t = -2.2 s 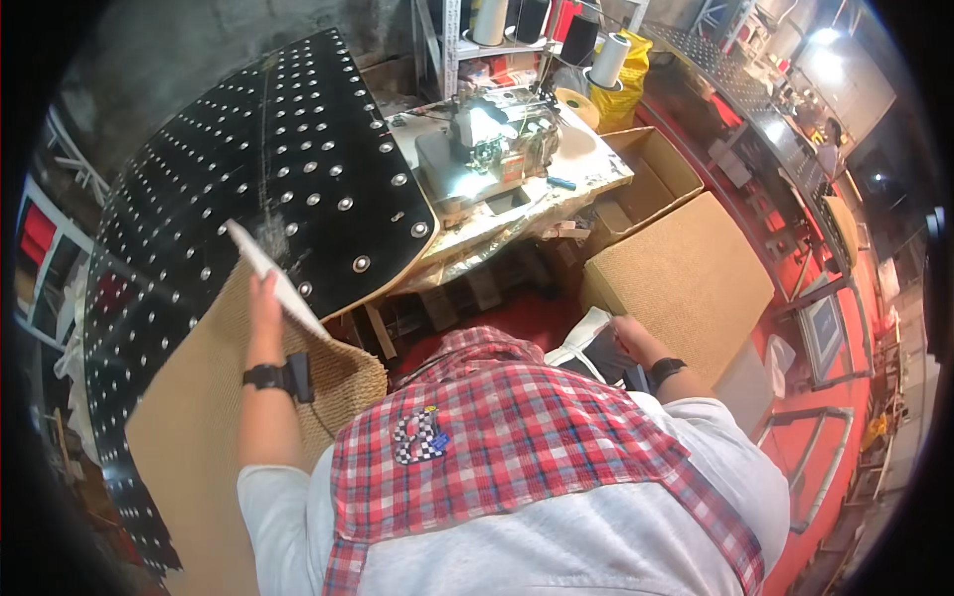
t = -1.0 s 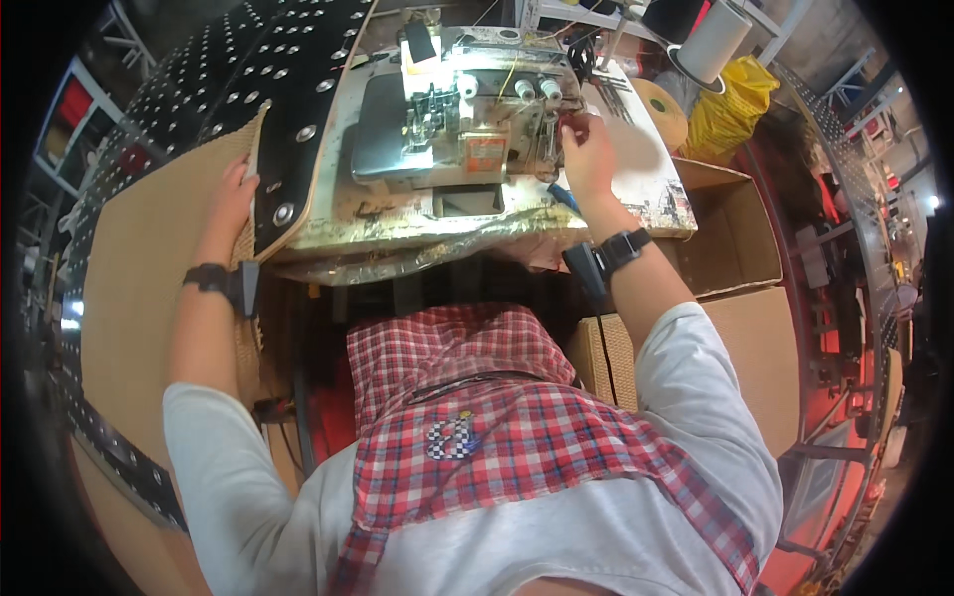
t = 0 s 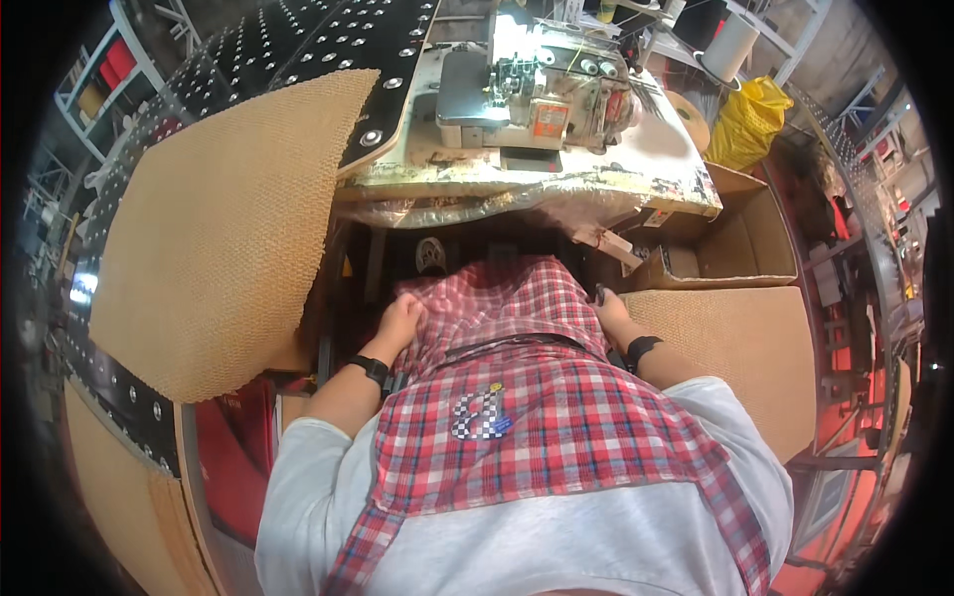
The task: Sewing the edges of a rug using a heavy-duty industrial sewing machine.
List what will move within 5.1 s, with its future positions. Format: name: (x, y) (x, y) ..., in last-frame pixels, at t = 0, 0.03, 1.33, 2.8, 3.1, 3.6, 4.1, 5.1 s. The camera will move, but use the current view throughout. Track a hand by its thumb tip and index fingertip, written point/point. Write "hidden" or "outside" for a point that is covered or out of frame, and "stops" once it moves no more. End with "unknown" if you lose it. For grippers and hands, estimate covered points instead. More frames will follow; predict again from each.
dark blue thread snips: (601, 295) (602, 289) (637, 220) (644, 158) stops
left hand: (418, 306)/(413, 304) (416, 299)/(411, 300) (437, 214)/(433, 213) (446, 71)/(443, 71) (421, 50)/(420, 50) (448, 87)/(446, 83) (416, 60)/(412, 64) (418, 65)/(412, 68)
right hand: (588, 300)/(595, 292) (592, 297)/(599, 287) (625, 226)/(637, 229) (640, 166)/(649, 171) stops

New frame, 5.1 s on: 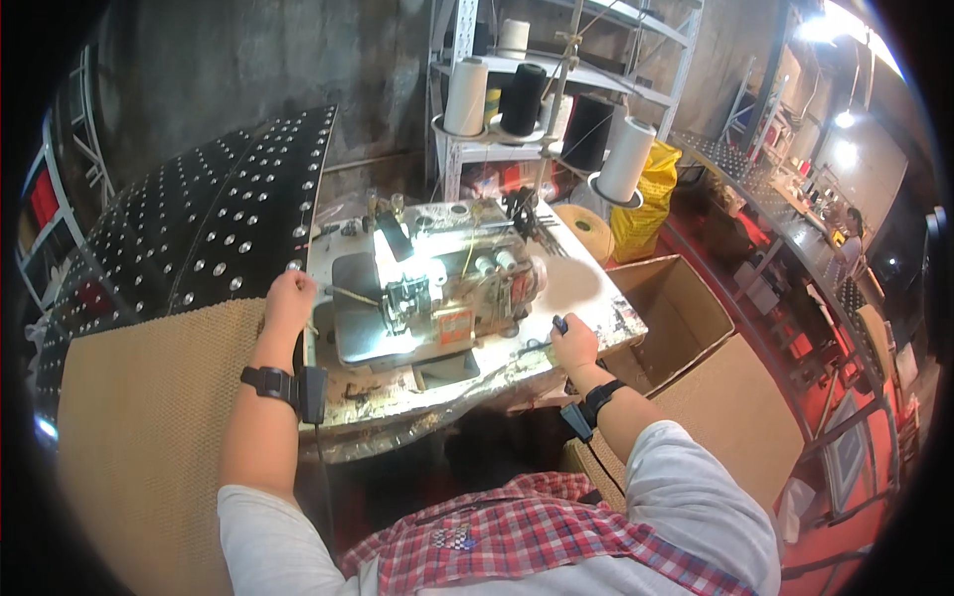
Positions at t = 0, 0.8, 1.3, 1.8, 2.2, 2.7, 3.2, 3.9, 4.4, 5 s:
tan woven rug: (149, 432) (149, 432) (149, 432) (149, 432) (149, 432) (149, 432) (149, 432) (149, 432) (168, 467) (227, 512)
dark blue thread snips: (560, 323) (563, 323) (565, 322) (553, 343) (486, 368) (483, 393) (474, 406) (599, 292) (386, 405) (368, 396)
tan overlock thread chain: (352, 294) (365, 309) (359, 299) (357, 294) (356, 293) (345, 292) (349, 339) (528, 297) (566, 316) (566, 316)
left hand: (310, 280)/(305, 283) (345, 311)/(339, 307) (336, 298)/(328, 298) (323, 288)/(316, 291) (311, 284)/(305, 287) (288, 283)/(284, 286) (313, 382)/(310, 382) (191, 560)/(181, 551) outside unknown
right hand: (555, 331)/(565, 330) (557, 328)/(568, 327) (558, 328)/(568, 325) (540, 343)/(554, 335) (488, 370)/(483, 374) (463, 398)/(473, 411) (453, 411)/(460, 422) (584, 303)/(588, 289) (372, 420)/(378, 420) (349, 408)/(347, 409)

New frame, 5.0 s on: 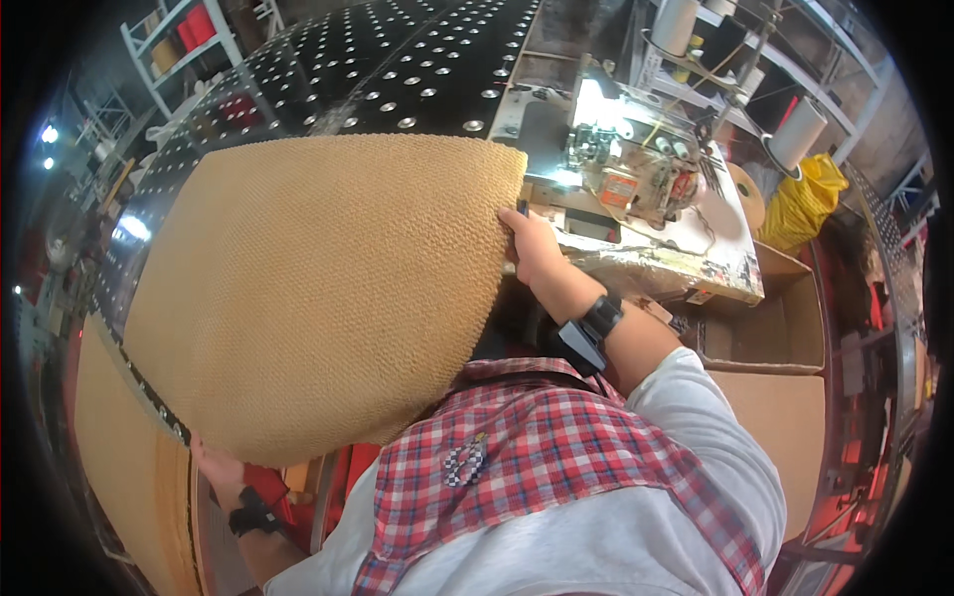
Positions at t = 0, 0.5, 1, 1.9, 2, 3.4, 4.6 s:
tan woven rug: (320, 283) (354, 278) (370, 249) (398, 216) (398, 217) (392, 123) (381, 212)
dark blue thread snips: (523, 210) (579, 225) (573, 228) (559, 246) (558, 246) (679, 248) (570, 225)
left hand: (193, 429)/(208, 408) (193, 412)/(209, 395) (214, 386)/(228, 371) (311, 390)/(316, 316) (325, 387)/(324, 313) (447, 141)/(436, 117) (285, 312)/(292, 287)
right hand: (502, 212)/(498, 215) (562, 219)/(550, 216) (562, 222)/(552, 225) (542, 243)/(541, 245) (542, 242)/(541, 245) (677, 253)/(684, 250) (555, 222)/(543, 225)

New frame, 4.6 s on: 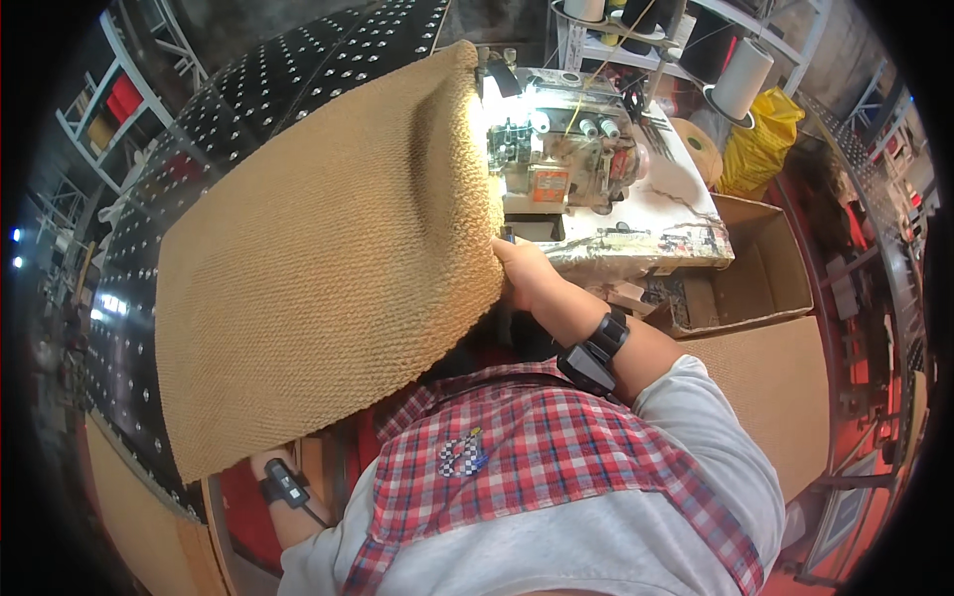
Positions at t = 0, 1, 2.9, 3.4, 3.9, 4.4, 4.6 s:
tan woven rug: (320, 261) (326, 236) (361, 248) (363, 232) (364, 183) (357, 153) (351, 143)
dark blue thread snips: (507, 235) (507, 221) (505, 265) (502, 264) (507, 256) (524, 260) (524, 266)
left hand: (248, 386)/(249, 359) (202, 407)/(216, 383) (335, 399)/(328, 365) (356, 405)/(347, 362) (349, 297)/(322, 265) (352, 217)/(343, 188) (355, 188)/(349, 158)
right hand: (489, 236)/(479, 241) (492, 214)/(479, 223) (482, 274)/(482, 276) (487, 269)/(488, 271) (491, 258)/(493, 268) (512, 257)/(515, 274) (512, 265)/(515, 281)

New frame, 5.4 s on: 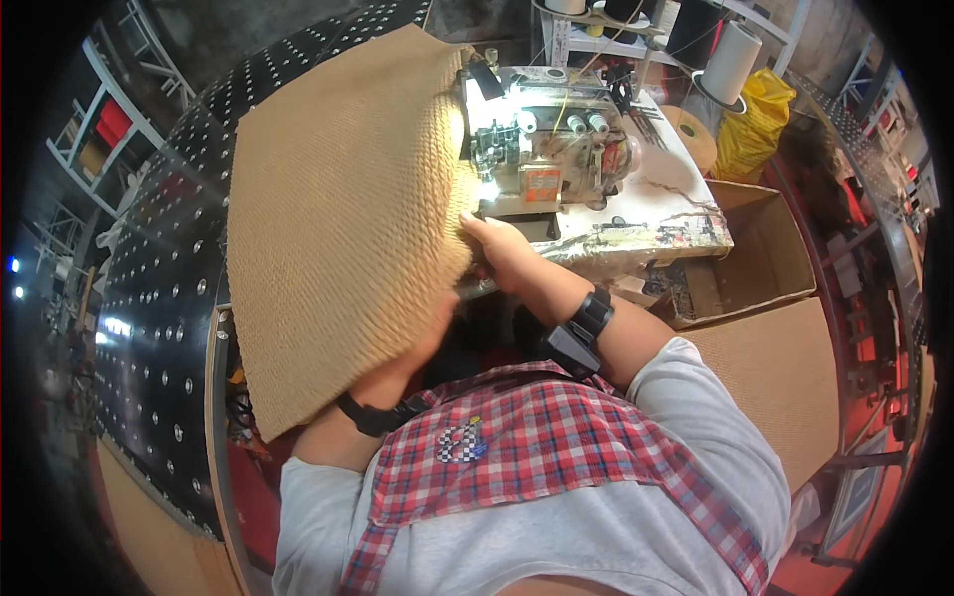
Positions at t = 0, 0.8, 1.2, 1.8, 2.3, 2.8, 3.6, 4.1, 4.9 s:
tan woven rug: (343, 216) (347, 192) (332, 228) (330, 245) (339, 231) (325, 205) (308, 163) (310, 209) (341, 213)
dark blue thread snips: (479, 219) (497, 229) (494, 230) (494, 255) (493, 256) (491, 244) (740, 201) (532, 232) (500, 222)
left hand: (442, 297)/(427, 260) (217, 248)/(230, 241) (225, 347)/(233, 334) (267, 400)/(283, 369) (306, 345)/(307, 311) (329, 279)/(323, 256) (343, 183)/(328, 167) (399, 258)/(383, 235) (203, 275)/(185, 277)
right hand: (467, 219)/(456, 232) (480, 225)/(472, 233) (478, 227)/(472, 237) (476, 254)/(474, 257) (476, 254)/(477, 258) (474, 242)/(477, 248) (732, 190)/(725, 199) (514, 230)/(508, 236) (481, 219)/(474, 233)

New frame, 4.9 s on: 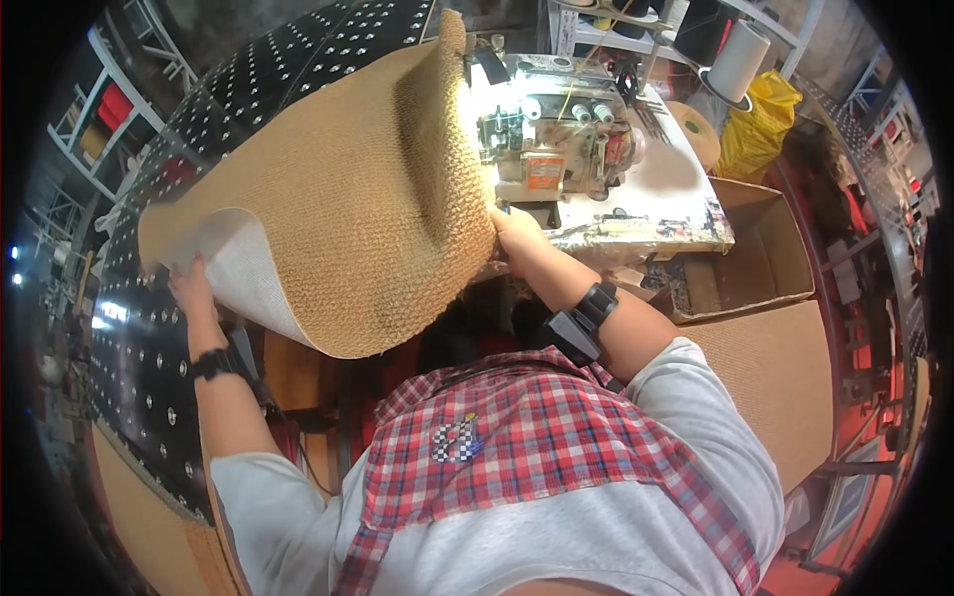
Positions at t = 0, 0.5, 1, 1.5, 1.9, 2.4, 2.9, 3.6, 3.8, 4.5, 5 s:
tan woven rug: (343, 194) (338, 214) (333, 227) (329, 217) (341, 208) (343, 203) (358, 222) (367, 173) (362, 154) (361, 109) (346, 100)
dark blue thread snips: (502, 209) (500, 204) (495, 209) (493, 211) (493, 238) (498, 249) (499, 262) (500, 250) (508, 248) (545, 264) (546, 256)
left hand: (202, 254)/(183, 256) (212, 368)/(215, 354) (244, 409)/(242, 389) (289, 399)/(279, 373) (307, 380)/(306, 348) (225, 395)/(240, 359) (197, 350)/(218, 319) (241, 269)/(240, 255) (246, 242)/(247, 230) (266, 174)/(268, 168) (246, 194)/(236, 180)
right hand: (484, 205)/(476, 219) (482, 196)/(473, 207) (479, 201)/(468, 207) (474, 208)/(468, 215) (467, 249)/(474, 253) (478, 263)/(483, 267) (476, 268)/(474, 274) (484, 253)/(487, 263) (488, 250)/(490, 266) (530, 262)/(529, 275) (535, 258)/(536, 266)

